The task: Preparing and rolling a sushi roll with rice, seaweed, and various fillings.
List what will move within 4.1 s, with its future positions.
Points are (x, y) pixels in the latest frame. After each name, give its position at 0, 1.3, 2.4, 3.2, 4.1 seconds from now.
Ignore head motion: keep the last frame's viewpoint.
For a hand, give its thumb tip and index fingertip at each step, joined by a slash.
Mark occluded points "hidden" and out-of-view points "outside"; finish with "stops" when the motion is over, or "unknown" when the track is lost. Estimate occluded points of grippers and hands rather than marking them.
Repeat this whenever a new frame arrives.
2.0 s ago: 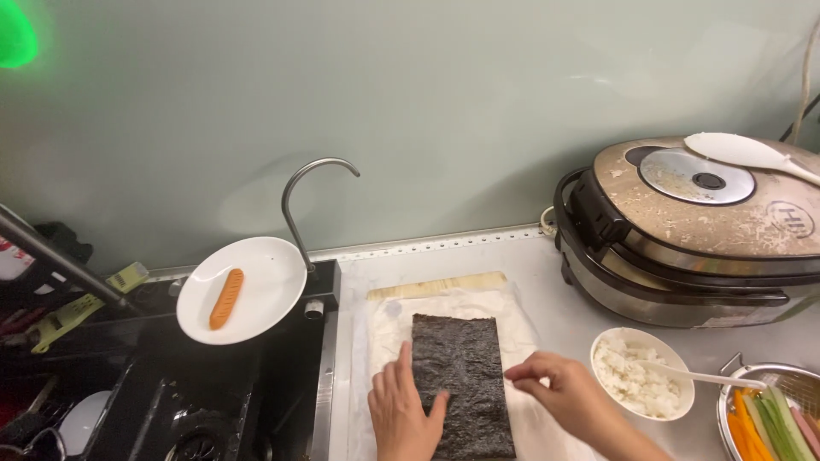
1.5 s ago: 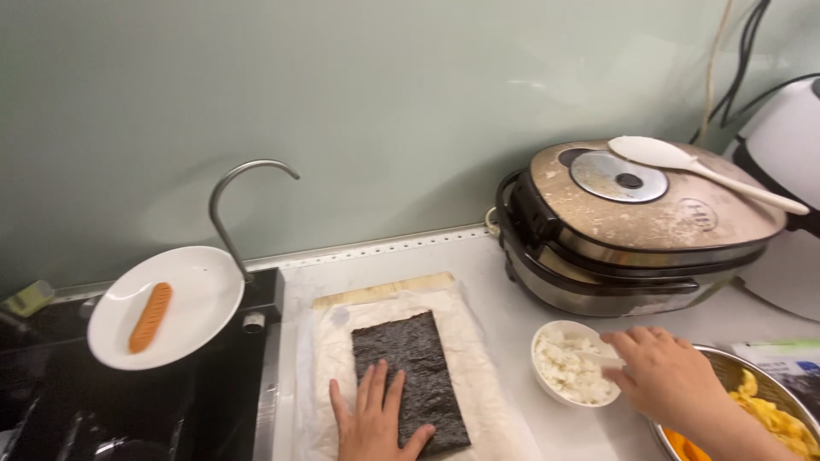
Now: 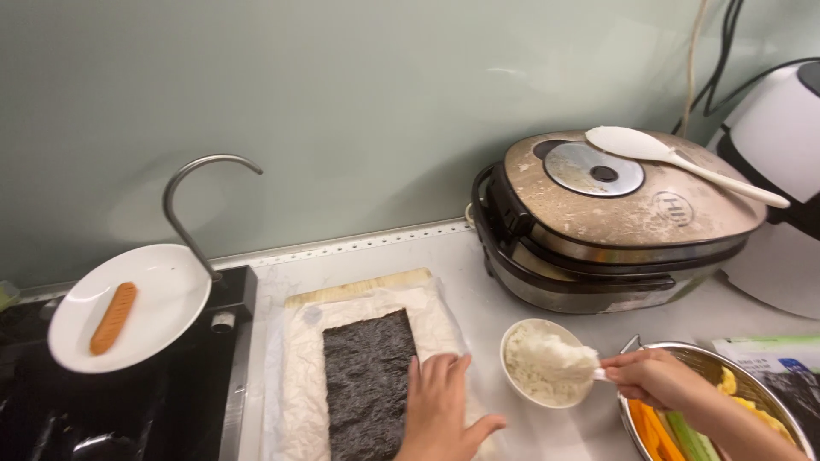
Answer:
small white plastic spoon: (579, 366) (391, 388) (386, 306) (552, 336) (491, 339)
white bowl of rice: (547, 364) (547, 364) (547, 364) (547, 358) (566, 347)
left hand: (506, 424)/(460, 355) outside/(395, 438) (415, 446)/(410, 441) (537, 422)/(507, 378) outside/(393, 452)
right hand: (613, 374)/(603, 370) (403, 390)/(422, 384) (392, 304)/(416, 318) (574, 350)/(570, 336) (507, 342)/(510, 337)

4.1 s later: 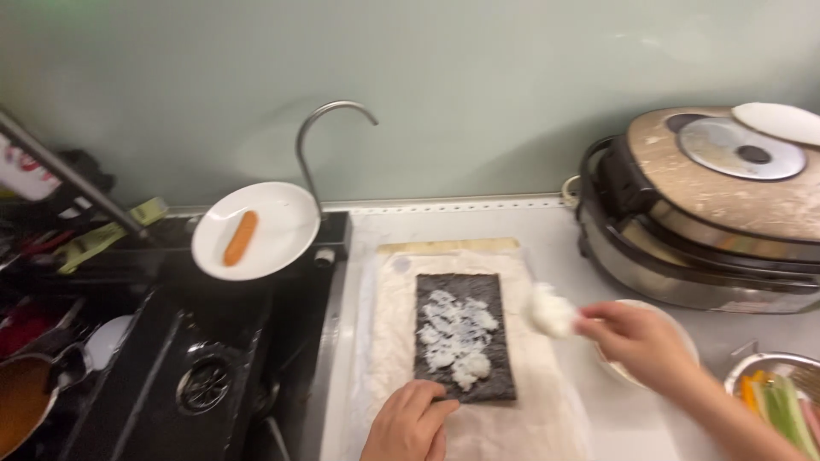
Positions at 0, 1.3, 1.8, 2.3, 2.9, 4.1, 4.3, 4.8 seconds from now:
small white plastic spoon: (561, 318) (459, 359) (440, 329) (442, 349) (442, 305) (452, 354) (450, 368) (414, 364)
left hand: (440, 430)/(451, 404) (438, 449)/(431, 404) (443, 451)/(434, 406) (442, 446)/(437, 404) (438, 410)/(432, 411) (432, 423)/(430, 405) (440, 439)/(432, 403) (432, 416)/(431, 401)
right hand: (579, 323)/(581, 320) (472, 354)/(485, 362) (451, 334)/(470, 333) (455, 345)/(472, 339) (456, 306)/(470, 311) (467, 344)/(481, 347) (462, 359)/(474, 352) (428, 360)/(443, 356)

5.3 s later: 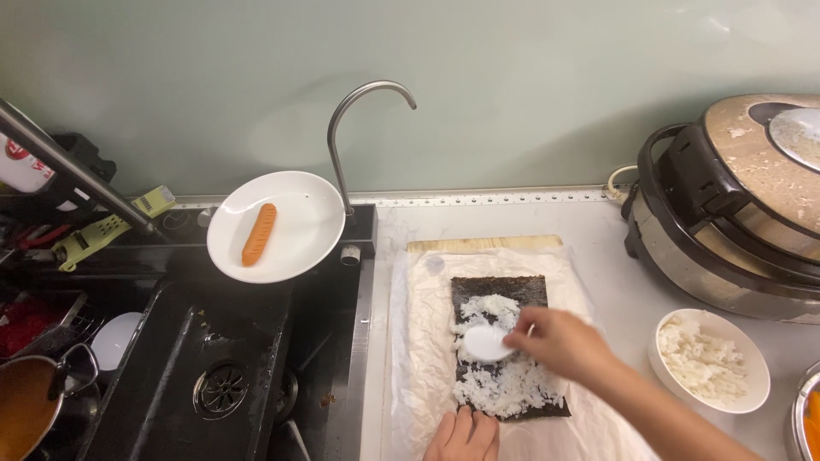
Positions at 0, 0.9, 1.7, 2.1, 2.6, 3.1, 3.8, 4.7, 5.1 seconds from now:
small white plastic spoon: (489, 342) (509, 318) (547, 358) (537, 328) (516, 309) (600, 309) (688, 386) (496, 299) (523, 313)
left hand: (483, 434)/(485, 418) (485, 426)/(483, 428) (554, 434)/(563, 427) (555, 427)/(565, 429) (557, 432)/(563, 432) (570, 457)/(570, 445) (692, 424)/(647, 376) (452, 307)/(439, 309) (454, 304)/(440, 307)
right hand: (505, 341)/(517, 347) (528, 318)/(538, 322) (562, 349)/(568, 337) (557, 324)/(568, 327) (531, 308)/(546, 311) (633, 319)/(639, 317) (718, 395)/(724, 396) (518, 301)/(522, 297) (534, 315)/(550, 321)

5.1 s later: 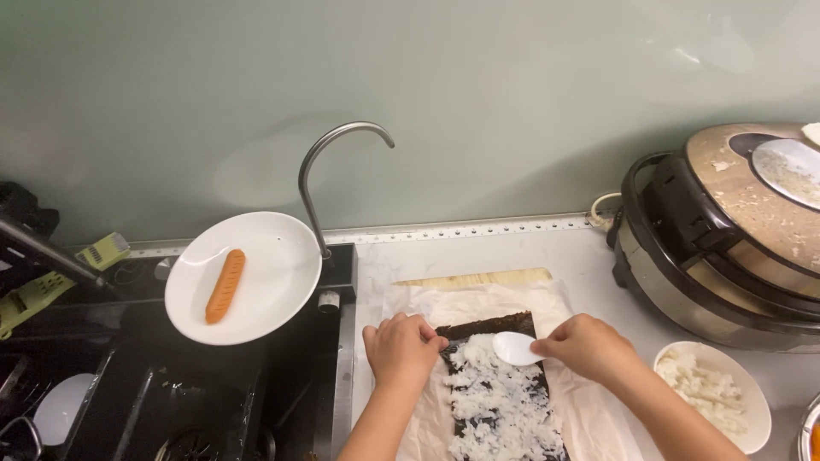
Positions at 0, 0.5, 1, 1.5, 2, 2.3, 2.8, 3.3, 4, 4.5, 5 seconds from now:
small white plastic spoon: (519, 348) (492, 346) (535, 329) (558, 373) (477, 341) (468, 334) (488, 328) (584, 353) (688, 391) (699, 383) (673, 377)
white bowl of rice: (711, 396) (711, 396) (711, 396) (711, 396) (711, 396) (711, 396) (711, 396) (711, 396) (702, 384) (708, 392) (730, 401)
left hand: (447, 344)/(432, 348) (447, 345)/(433, 349) (446, 345)/(432, 349) (448, 344)/(434, 350) (445, 340)/(431, 344) (438, 340)/(431, 343) (440, 339)/(431, 344) (421, 324)/(425, 316) (653, 429)/(628, 372) (656, 439)/(626, 374) (611, 451)/(608, 400)
right hand: (531, 351)/(548, 355) (505, 348)/(523, 352) (552, 334)/(563, 342) (576, 374)/(592, 382) (491, 339)/(510, 336) (480, 331)/(499, 331) (503, 327)/(521, 330) (612, 368)/(620, 362) (719, 404)/(726, 398) (719, 390)/(726, 388) (711, 391)/(700, 385)

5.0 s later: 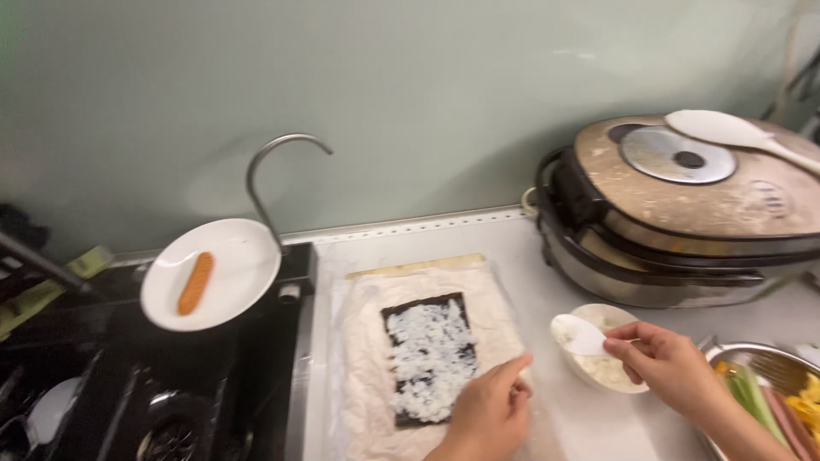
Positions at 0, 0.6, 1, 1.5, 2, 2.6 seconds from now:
small white plastic spoon: (583, 337) (441, 357) (437, 356) (427, 371) (447, 347) (416, 330)
left hand: (517, 395)/(516, 354) outside/(427, 436) (429, 457)/(428, 441) (423, 437)/(426, 435) (429, 443)/(431, 434) (431, 442)/(432, 437)
right hand: (610, 344)/(606, 342) (457, 353)/(462, 348) (445, 349)/(458, 345) (438, 363)/(452, 361) (459, 343)/(474, 346) (425, 326)/(437, 325)

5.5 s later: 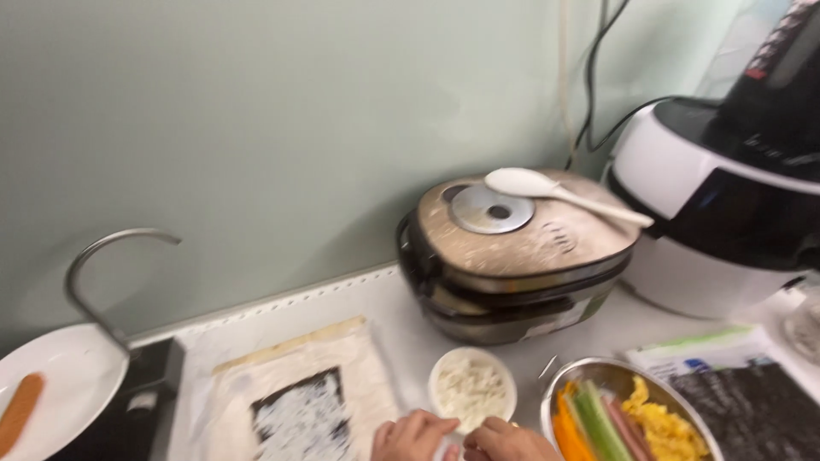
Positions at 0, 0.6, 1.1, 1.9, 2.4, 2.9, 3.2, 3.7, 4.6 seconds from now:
white bowl of rice: (471, 389) (471, 389) (471, 389) (471, 389) (471, 389) (516, 350) (527, 319) (523, 314) (504, 336)
white rice paddle: (551, 191) (563, 188) (637, 198) (543, 236) (527, 275) (567, 227) (574, 267) (563, 284) (587, 273)
bronze rice cooker lid: (523, 224) (523, 224) (513, 244) (423, 140) (442, 126) stops
left hand: (455, 443)/(454, 417) (544, 272)/(540, 246) (614, 246)/(607, 221) (438, 154)/(423, 112) unknown
right hand: (479, 446)/(476, 427) (596, 223)/(584, 211) (619, 217)/(603, 236) (557, 240)/(556, 235) (549, 269)/(547, 270) (600, 236)/(592, 238) (625, 276)/(600, 259) (616, 293)/(591, 277) (633, 278)/(613, 265)

